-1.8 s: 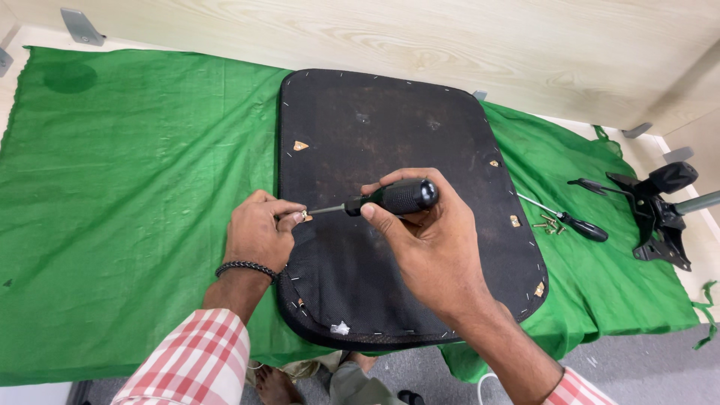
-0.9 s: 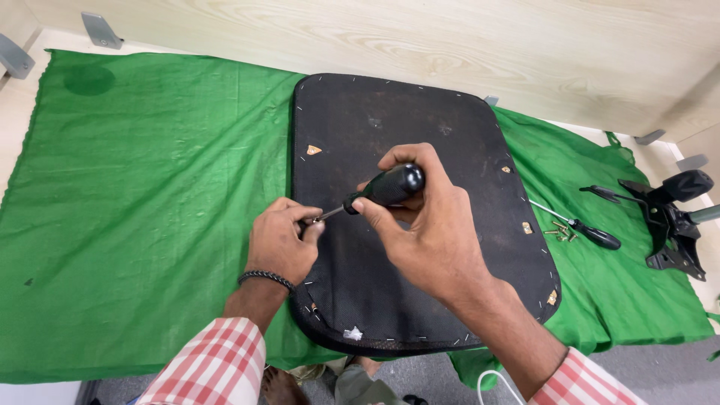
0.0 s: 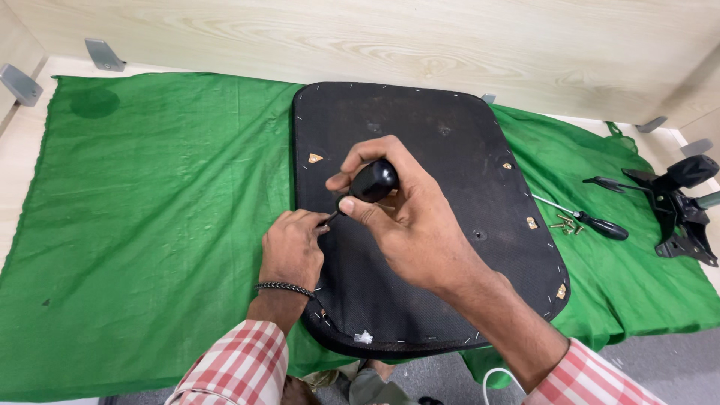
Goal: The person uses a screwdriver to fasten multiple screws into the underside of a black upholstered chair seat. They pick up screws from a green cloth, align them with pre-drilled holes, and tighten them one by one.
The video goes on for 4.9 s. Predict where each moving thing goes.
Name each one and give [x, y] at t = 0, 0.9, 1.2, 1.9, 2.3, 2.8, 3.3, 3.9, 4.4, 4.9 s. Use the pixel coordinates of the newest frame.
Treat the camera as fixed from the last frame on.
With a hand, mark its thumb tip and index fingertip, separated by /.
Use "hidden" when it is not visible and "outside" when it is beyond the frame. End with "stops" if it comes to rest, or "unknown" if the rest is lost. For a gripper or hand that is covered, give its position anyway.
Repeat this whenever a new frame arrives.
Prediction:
black and green handled screwdriver: [364, 189] [374, 186] [377, 188] [392, 176] [384, 174] [368, 170] [379, 165] [379, 184] [364, 191] [361, 201]
left hand: [318, 225]/[325, 217] [321, 224]/[331, 214] [328, 221]/[329, 213] [333, 220]/[336, 211] [342, 217]/[340, 210] [337, 221]/[342, 205] [342, 220]/[345, 209] [344, 222]/[345, 213] [343, 222]/[339, 226] [335, 230]/[348, 213]
right hand: [343, 204]/[345, 170] [357, 204]/[357, 125] [353, 207]/[361, 180] [373, 191]/[362, 135] [358, 178]/[377, 165] [343, 189]/[348, 137] [361, 182]/[365, 116] [352, 198]/[384, 174] [339, 208]/[355, 160] [355, 229]/[327, 178]

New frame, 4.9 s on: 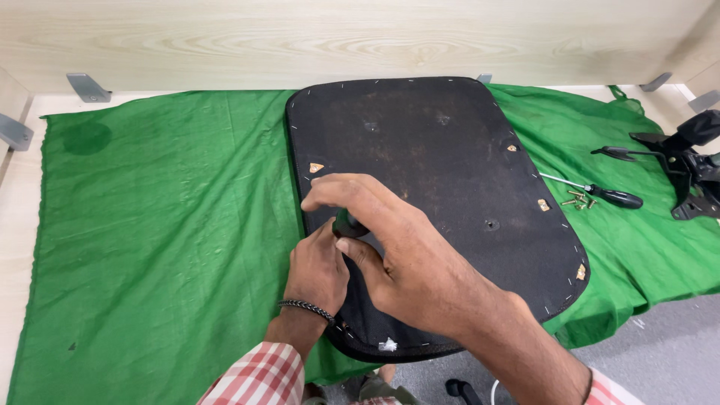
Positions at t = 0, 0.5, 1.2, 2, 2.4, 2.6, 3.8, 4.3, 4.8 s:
black and green handled screwdriver: [348, 222] [357, 209] [359, 193] [356, 207] [355, 204] [353, 202] [365, 213] [367, 207] [355, 209]
left hand: [335, 239]/[346, 221] [336, 232]/[337, 233] [343, 226]/[341, 226] [342, 230]/[346, 221] [342, 227]/[339, 231] [339, 227]/[339, 226] [341, 229]/[337, 239] [345, 237]/[350, 226] [346, 229]/[348, 226]
right hand: [346, 249]/[309, 203] [331, 230]/[328, 178] [337, 210]/[349, 163] [336, 225]/[319, 168] [330, 225]/[344, 190] [324, 220]/[334, 175] [335, 228]/[360, 198] [345, 227]/[357, 187] [351, 230]/[331, 180]

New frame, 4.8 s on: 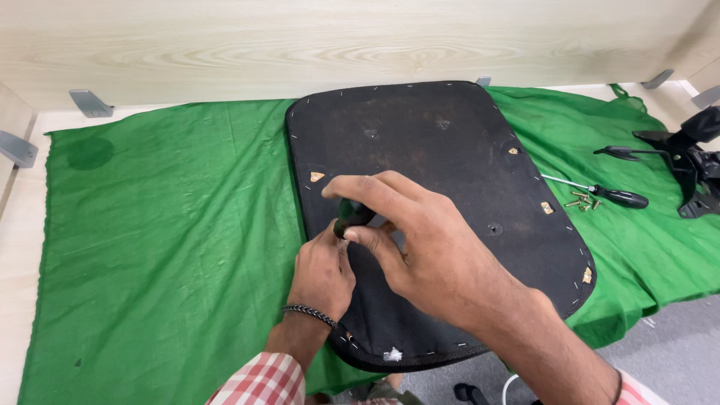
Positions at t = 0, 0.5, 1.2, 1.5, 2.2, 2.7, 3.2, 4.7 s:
black and green handled screwdriver: [352, 216] [344, 227] [354, 215] [370, 215] [370, 216] [352, 209] [347, 208] [361, 211]
right hand: [349, 237]/[327, 188] [353, 241]/[312, 212] [374, 229]/[337, 190] [360, 231]/[372, 201] [357, 238]/[385, 214] [353, 230]/[358, 186] [371, 221]/[339, 179] [361, 225]/[384, 200]

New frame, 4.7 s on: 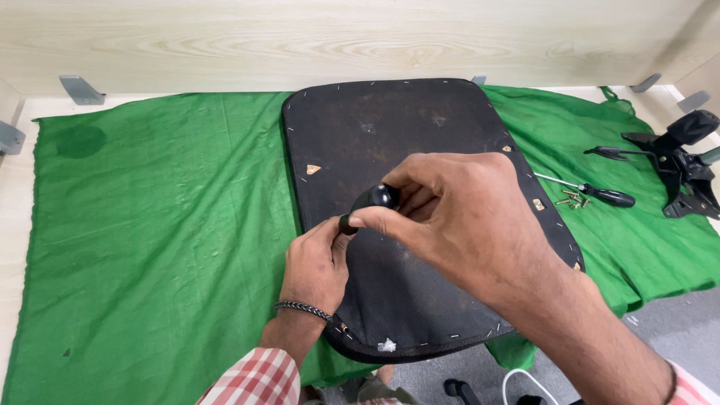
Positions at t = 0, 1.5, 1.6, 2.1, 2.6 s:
right hand: [367, 218]/[390, 193] [366, 224]/[358, 176] [375, 226]/[362, 181] [364, 221]/[363, 157] [361, 235]/[371, 195]

